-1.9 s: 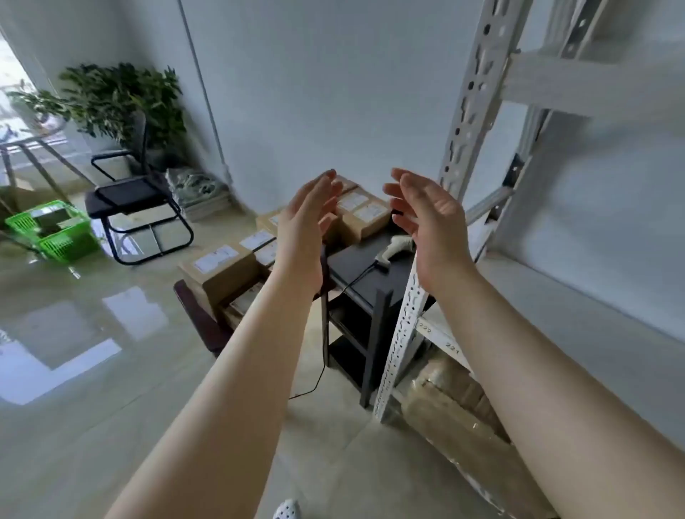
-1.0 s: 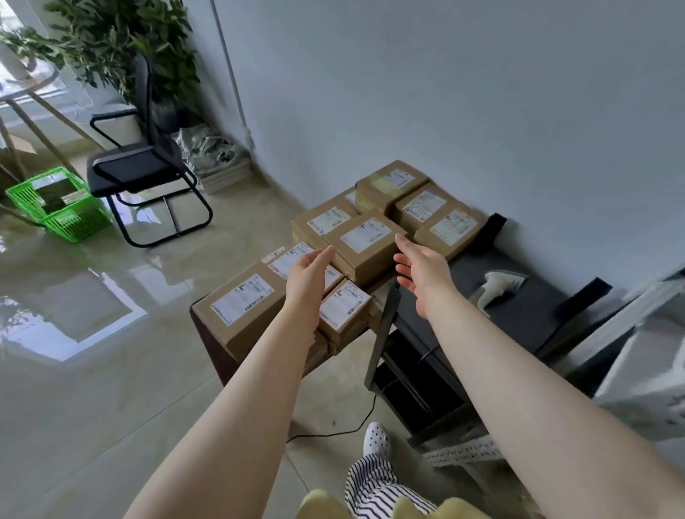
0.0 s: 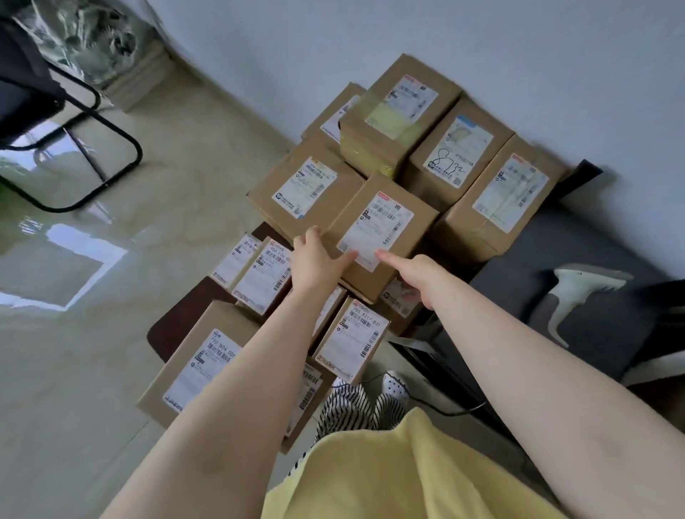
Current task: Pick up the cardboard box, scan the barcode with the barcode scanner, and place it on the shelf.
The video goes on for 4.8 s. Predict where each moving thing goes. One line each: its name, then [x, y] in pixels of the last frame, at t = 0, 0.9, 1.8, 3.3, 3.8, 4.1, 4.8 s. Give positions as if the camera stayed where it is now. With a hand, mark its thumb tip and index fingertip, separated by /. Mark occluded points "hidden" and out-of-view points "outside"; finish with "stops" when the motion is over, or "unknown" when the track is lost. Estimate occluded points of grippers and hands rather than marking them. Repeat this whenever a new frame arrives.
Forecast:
wide cardboard box with white label: [377, 234] [442, 198] [442, 229] [404, 226] [391, 229] [400, 234] [411, 229]
white and gray barcode scanner: [574, 293] [574, 293] [574, 293] [502, 269] [537, 282] [520, 288] [572, 288]
left hand: [355, 249]/[317, 225] [436, 221]/[394, 197] [463, 267]/[395, 214] [420, 264]/[355, 214] [379, 266]/[352, 204] [380, 271]/[362, 209] [402, 268]/[374, 211]
right hand: [370, 244]/[394, 261] [469, 241]/[482, 218] [542, 293]/[587, 308] [522, 257]/[470, 267] [562, 322]/[512, 283] [528, 316]/[509, 297] [573, 292]/[560, 288]

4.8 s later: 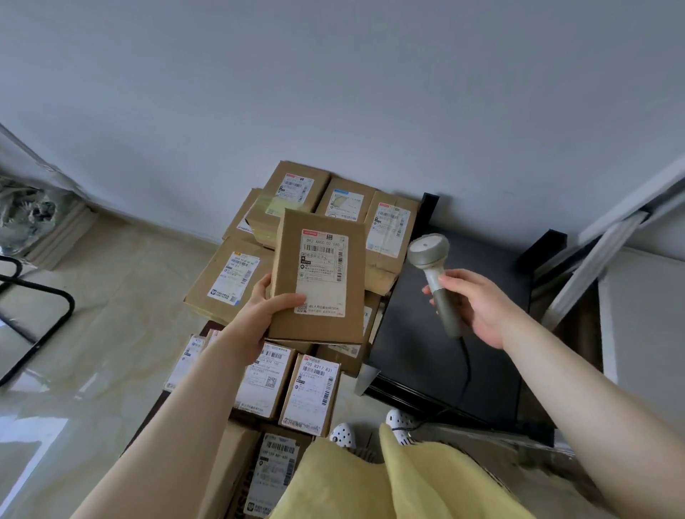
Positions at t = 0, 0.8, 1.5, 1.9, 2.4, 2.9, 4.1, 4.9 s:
wide cardboard box with white label: [318, 277] [344, 271] [363, 273] [439, 327] outside outside outside outside
white and gray barcode scanner: [437, 277] [449, 296] [443, 293] stops
left hand: [309, 305]/[286, 274] [330, 301]/[311, 277] [346, 303]/[325, 275] [416, 361]/[394, 312] outside outside outside outside
right hand: [437, 280]/[431, 281] [441, 292]/[457, 298] [429, 269]/[433, 274] [462, 353]/[453, 330] outside outside unknown

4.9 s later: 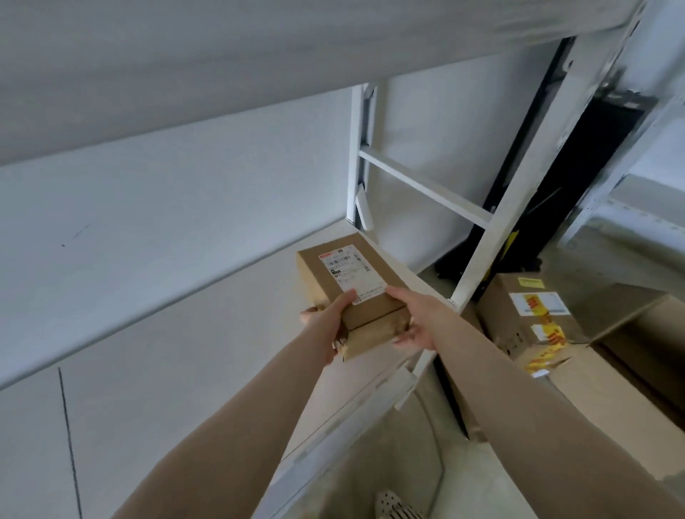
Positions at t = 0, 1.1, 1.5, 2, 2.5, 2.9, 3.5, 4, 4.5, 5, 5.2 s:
wide cardboard box with white label: [352, 289] [338, 226] [339, 227] [349, 218] hidden hidden hidden hidden hidden hidden hidden
left hand: [359, 293]/[333, 311] [338, 232]/[327, 238] [329, 228]/[310, 248] [286, 267]/[289, 270] outside unknown
right hand: [381, 291]/[393, 302] [352, 223]/[355, 235] [350, 219]/[361, 230] [308, 235]/[306, 241] outside outside unknown

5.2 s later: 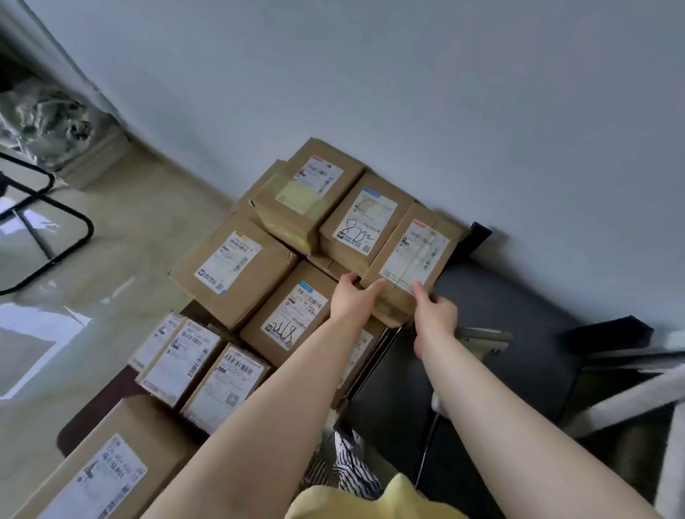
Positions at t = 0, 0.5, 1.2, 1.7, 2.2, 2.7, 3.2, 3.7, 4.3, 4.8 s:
narrow taped cardboard box with white label: [412, 260] [403, 274] [415, 287] [425, 295] [400, 285] [354, 291] [334, 291] [332, 294] [331, 297] [336, 298]
white and gray barcode scanner: [474, 350] [474, 350] [474, 350] [474, 350] [474, 350] [465, 360] [459, 317] [425, 323] stops
left hand: [384, 274]/[356, 271] [379, 287]/[354, 284] [392, 325]/[361, 296] [412, 348]/[379, 290] [382, 347]/[365, 283] [342, 346]/[324, 287] [313, 343]/[302, 285] [306, 349]/[304, 288] [305, 351]/[299, 290] [311, 347]/[306, 287]
right hand: [415, 279]/[422, 292] [399, 296]/[415, 306] [413, 321]/[428, 301] [431, 331]/[435, 310] [414, 324]/[427, 309] [442, 361]/[486, 372] [462, 323]/[447, 321] [433, 343]/[423, 336] [438, 350]/[429, 343] [440, 347]/[434, 342]

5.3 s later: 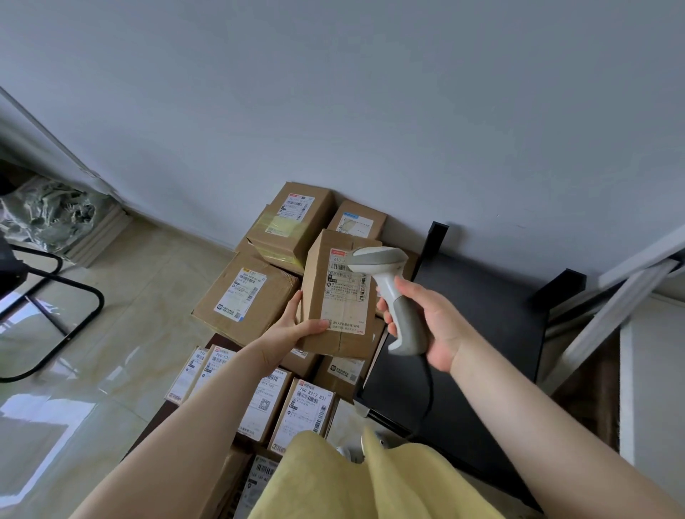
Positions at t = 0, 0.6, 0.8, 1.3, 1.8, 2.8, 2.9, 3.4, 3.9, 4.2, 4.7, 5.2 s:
narrow taped cardboard box with white label: [342, 293] [345, 292] [343, 291] [339, 288] [350, 287] outside outside outside hidden hidden hidden hidden
white and gray barcode scanner: [392, 294] [382, 302] [387, 302] [464, 326] [450, 328] [447, 313] stops
left hand: [335, 331]/[307, 292] [342, 328]/[312, 292] [340, 327]/[310, 291] [338, 323]/[316, 292] [349, 328]/[327, 293] outside outside outside unknown
right hand: [388, 283]/[375, 297] [383, 285]/[369, 293] [387, 286]/[372, 297] [450, 318]/[473, 331] [446, 325]/[456, 333] outside outside outside unknown

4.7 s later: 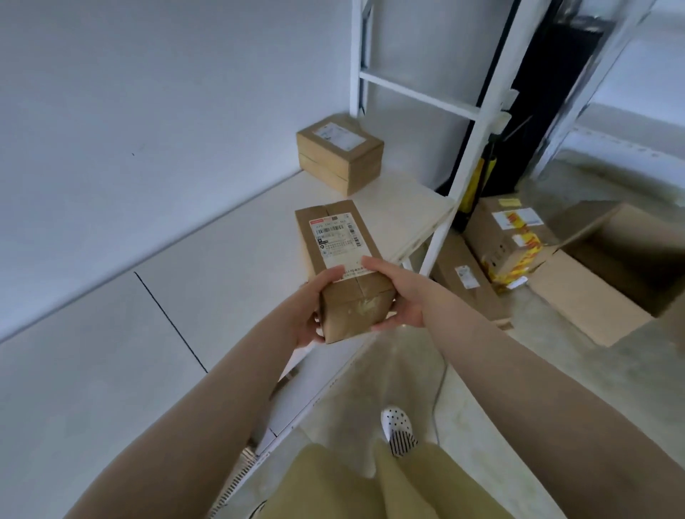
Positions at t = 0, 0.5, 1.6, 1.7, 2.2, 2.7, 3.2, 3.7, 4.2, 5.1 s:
narrow taped cardboard box with white label: [344, 268] [340, 196] [308, 156] [308, 156] [308, 156] [312, 156] [312, 156] hidden hidden hidden
left hand: [347, 272]/[344, 282] [353, 199]/[330, 211] [319, 158]/[313, 163] [319, 157]/[312, 162] [318, 155]/[311, 161] [309, 183]/[307, 192] [209, 399]/[200, 390] outside unknown
right hand: [356, 264]/[360, 278] [361, 196]/[366, 208] [324, 149]/[335, 177] [323, 149]/[335, 176] [320, 149]/[332, 174] [328, 150]/[338, 180] [257, 326]/[253, 328] outside outside unknown

